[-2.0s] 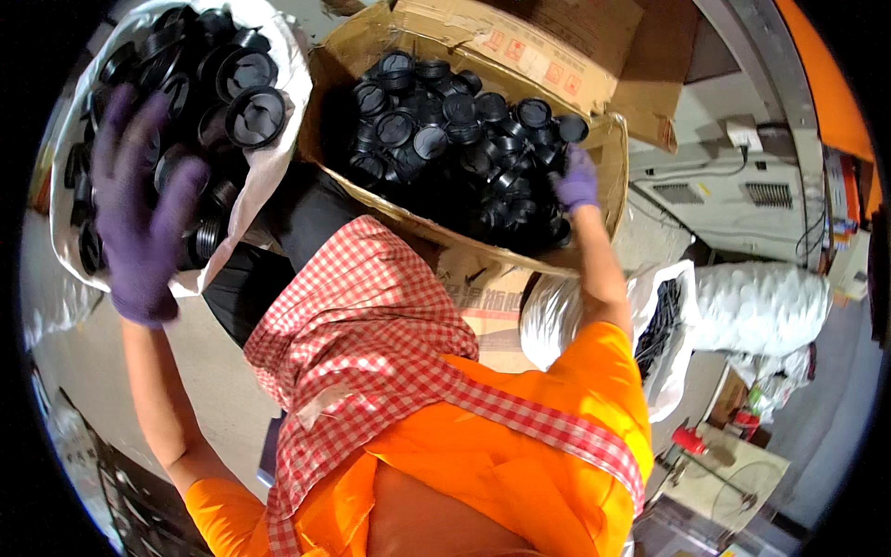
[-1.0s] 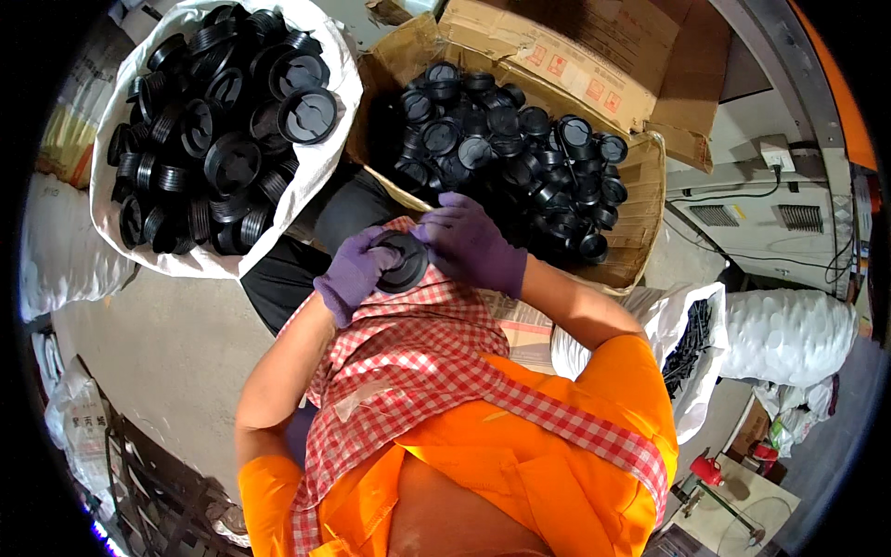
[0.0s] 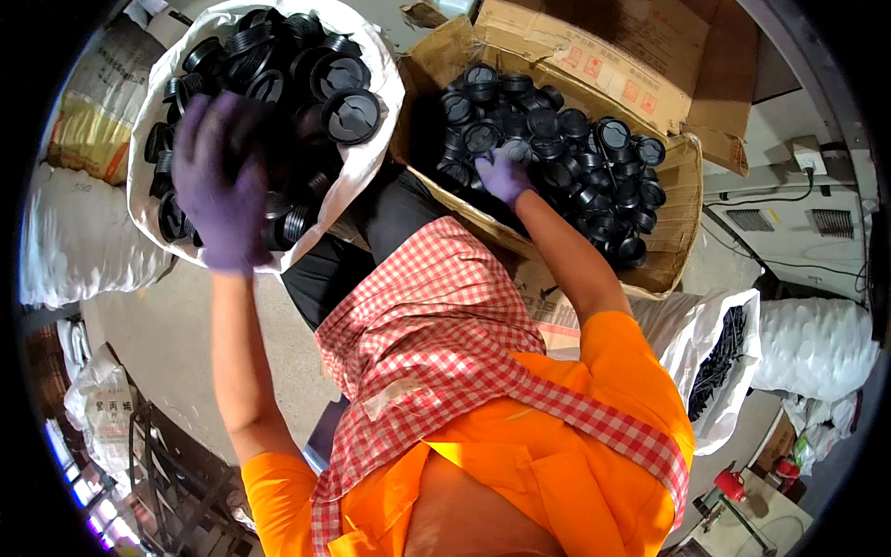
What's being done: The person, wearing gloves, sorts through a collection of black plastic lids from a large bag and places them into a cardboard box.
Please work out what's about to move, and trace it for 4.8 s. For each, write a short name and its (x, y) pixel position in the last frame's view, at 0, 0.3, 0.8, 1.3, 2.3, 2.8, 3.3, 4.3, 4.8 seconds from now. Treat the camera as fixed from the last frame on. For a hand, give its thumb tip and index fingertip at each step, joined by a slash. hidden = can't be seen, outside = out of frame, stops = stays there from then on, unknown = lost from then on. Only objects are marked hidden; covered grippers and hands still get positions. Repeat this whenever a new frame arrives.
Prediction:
black plastic lid: hidden hidden (439, 252) (424, 314) (259, 61) hidden hidden hidden hidden
black plastic lid: hidden hidden hidden hidden hidden (433, 202) (416, 294) (250, 110) (250, 110)
left hand: (261, 147)/(243, 98) (295, 141)/(250, 92) (432, 251)/(443, 215) (418, 307)/(444, 266) (349, 131)/(330, 66) (442, 210)/(445, 183) (409, 294)/(434, 247) (267, 130)/(214, 82) (468, 200)/(479, 178)
right hand: (478, 163)/(485, 160) (480, 150)/(477, 151) (484, 278)/(466, 217) (482, 319)/(488, 321) (514, 165)/(522, 153) (496, 210)/(495, 185) (470, 308)/(475, 302) (472, 158)/(467, 154) (501, 207)/(497, 194)

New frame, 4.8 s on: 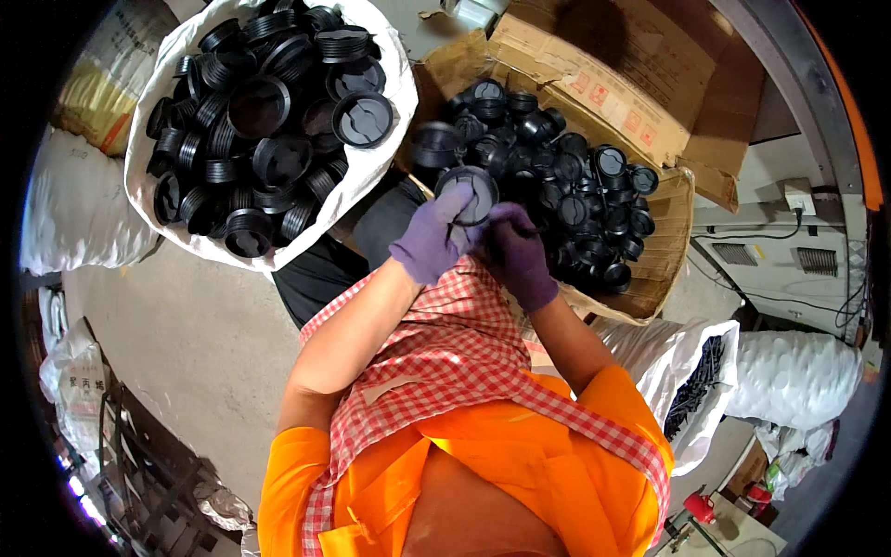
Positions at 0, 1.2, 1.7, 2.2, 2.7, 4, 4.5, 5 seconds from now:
black plastic lid: (466, 195) (419, 280) (204, 60) (203, 130) hidden hidden hidden hidden
black plastic lid: hidden hidden hidden (485, 244) (426, 246) (218, 89) stops
thin black plastic sprues: hidden (467, 224) (489, 221) (513, 217) (471, 254) hidden hidden hidden
left hand: (467, 214)/(479, 193) (419, 285)/(424, 243) (222, 78)/(173, 38) (469, 243)/(479, 187) (421, 241)/(426, 215) (364, 191)/(353, 127) (474, 176)/(470, 159) (479, 180)/(471, 155)
right hand: (497, 224)/(494, 211) (432, 232)/(419, 220) (494, 161)/(493, 153) (472, 226)/(466, 201) (455, 252)/(449, 225) (480, 174)/(483, 169) (528, 181)/(523, 173) (496, 164)/(506, 132)

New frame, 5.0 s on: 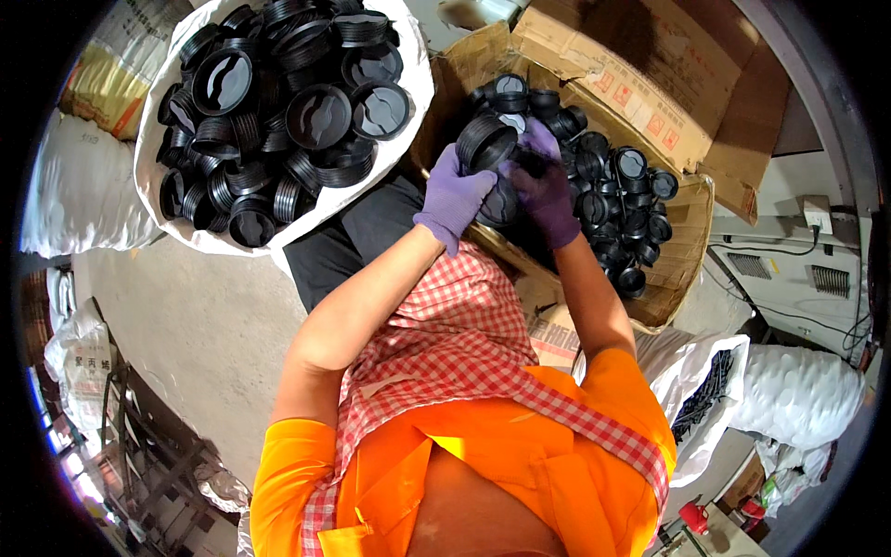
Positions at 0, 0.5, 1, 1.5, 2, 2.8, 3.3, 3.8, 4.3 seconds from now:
black plastic lid: (486, 143) (476, 215) (167, 71) hidden hidden hidden hidden hidden hidden
black plastic lid: (497, 202) (507, 258) (510, 224) (422, 194) (415, 288) hidden hidden hidden hidden
black plastic lid: hidden hidden (486, 179) (460, 124) (453, 168) (441, 244) (406, 268) (425, 267) (434, 267)
thin black plastic sprues: hidden (518, 208) (563, 158) (506, 164) (505, 264) (483, 252) (469, 245) (444, 219) (467, 254)
left hand: (492, 177)/(484, 151) (466, 221)/(498, 195) (170, 76)/(153, 64) (437, 208)/(427, 156) (419, 290)/(435, 250) (356, 227)/(325, 120) (376, 250)/(426, 226) (437, 288)/(414, 231) (438, 309)/(462, 293)
right hand: (510, 161)/(522, 128) (510, 219)/(503, 206) (529, 171)/(527, 164) (466, 174)/(472, 153) (468, 292)/(452, 265) (472, 187)/(456, 200) (420, 248)/(401, 230) (414, 223)/(418, 232) (437, 242)/(448, 250)

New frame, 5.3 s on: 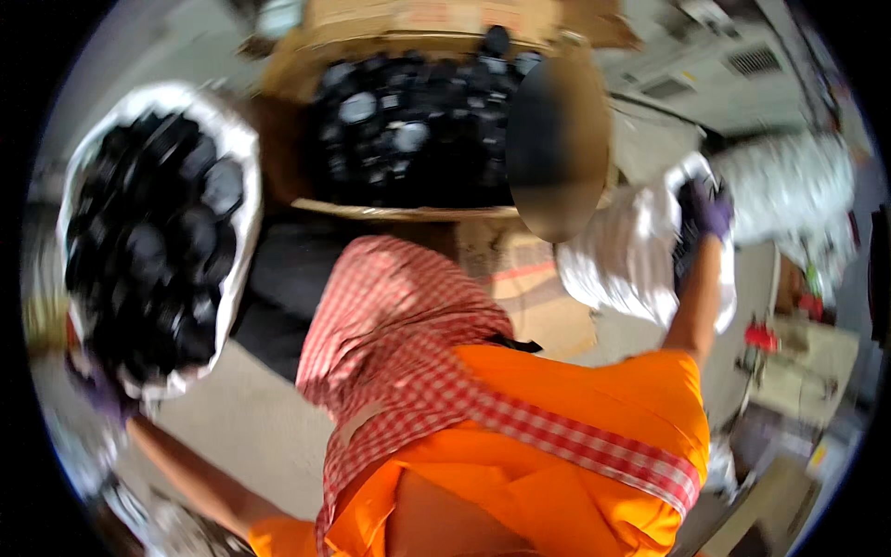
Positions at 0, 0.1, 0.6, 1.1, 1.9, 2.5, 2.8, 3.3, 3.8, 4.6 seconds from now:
white woven sack of lids: (160, 244) (168, 227) (169, 237) (162, 263) stops
black plastic lid: hidden hidden hidden hidden (348, 276) (359, 283) (344, 272) (85, 308) hidden hidden
left hand: (84, 343)/(70, 347) (89, 366)/(76, 381) (202, 363)/(201, 359) (174, 424)/(184, 431) (349, 268)/(352, 242) (332, 294)/(335, 267) (342, 285)/(339, 247) (103, 311)/(58, 304) (353, 245)/(346, 222) (324, 228)/(309, 203)
right hand: (703, 182)/(714, 191) (704, 191)/(720, 198) (475, 97)/(472, 83) (386, 136)/(390, 134) (379, 259)/(346, 229) (387, 288)/(393, 271) (338, 231)/(341, 230) (420, 161)/(418, 158) (425, 167)/(418, 148) (388, 161)/(383, 157)

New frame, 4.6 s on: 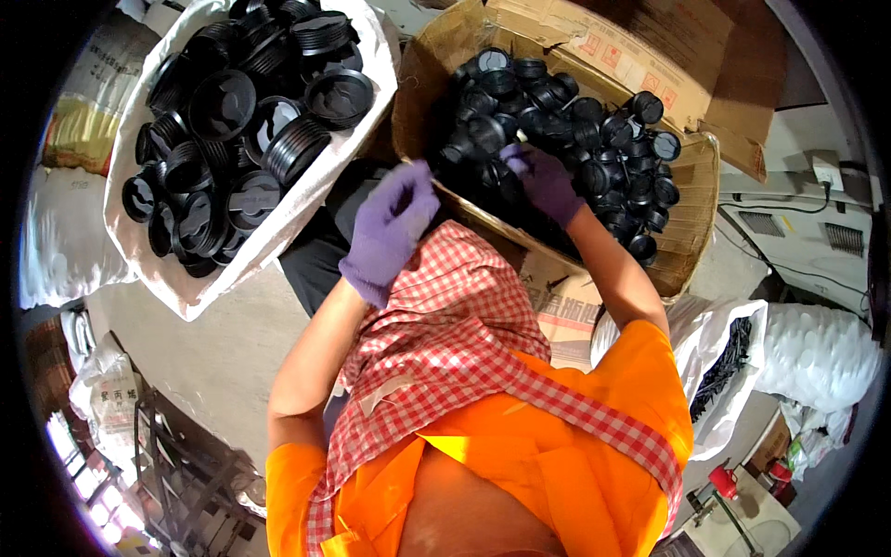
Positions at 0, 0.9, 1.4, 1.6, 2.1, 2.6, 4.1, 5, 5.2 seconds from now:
black plastic lid: (484, 136) (426, 273) (165, 130) (165, 130) (165, 130) (165, 130) hidden hidden hidden
black plastic lid: hidden hidden hidden hidden (450, 215) (416, 252) (193, 94) stops
left hand: (433, 203)/(428, 171) (435, 276)/(440, 219) (172, 152)/(128, 129) (411, 202)/(390, 141) (424, 247)/(435, 213) (407, 264)/(418, 224) (333, 200)/(312, 155) (467, 259)/(474, 200) (430, 260)/(454, 209)
right hand: (509, 169)/(504, 162) (448, 215)/(441, 205) (551, 228)/(546, 214) (557, 207)/(553, 198) (473, 281)/(465, 265) (448, 284)/(453, 263) (561, 203)/(566, 187) (455, 213)/(451, 218) (479, 154)/(471, 150)

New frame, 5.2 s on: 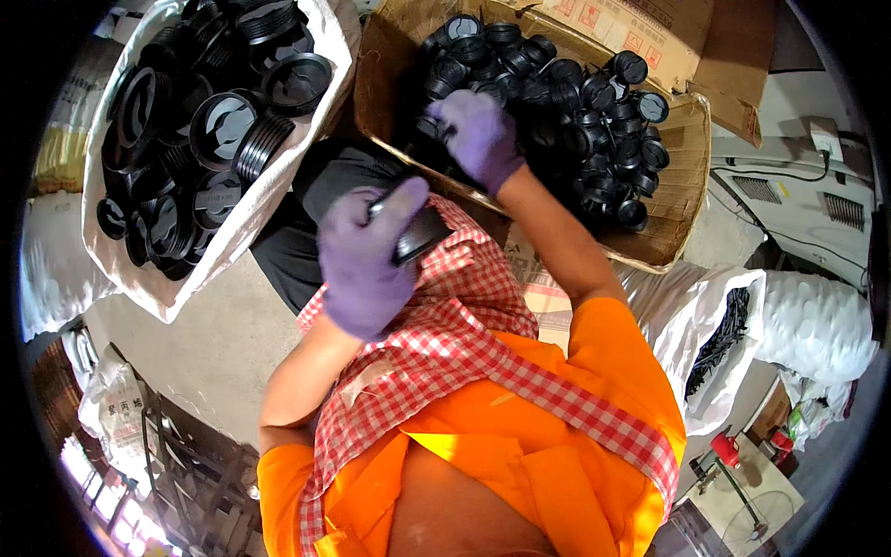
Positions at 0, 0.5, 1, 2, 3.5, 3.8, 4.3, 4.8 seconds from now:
black plastic lid: (411, 227) (93, 171) hidden hidden hidden hidden hidden hidden
black plastic lid: hidden (502, 99) (401, 226) (401, 240) hidden hidden hidden hidden
black plastic lid: hidden hidden hidden hidden hidden hidden (482, 130) (424, 216)
right hand: (450, 124)/(441, 120) (475, 109)/(486, 108) (470, 212)/(456, 176) (439, 144)/(426, 143) (518, 182)/(522, 177) (532, 168)/(543, 166) (538, 170)/(533, 158) (482, 197)/(479, 164)

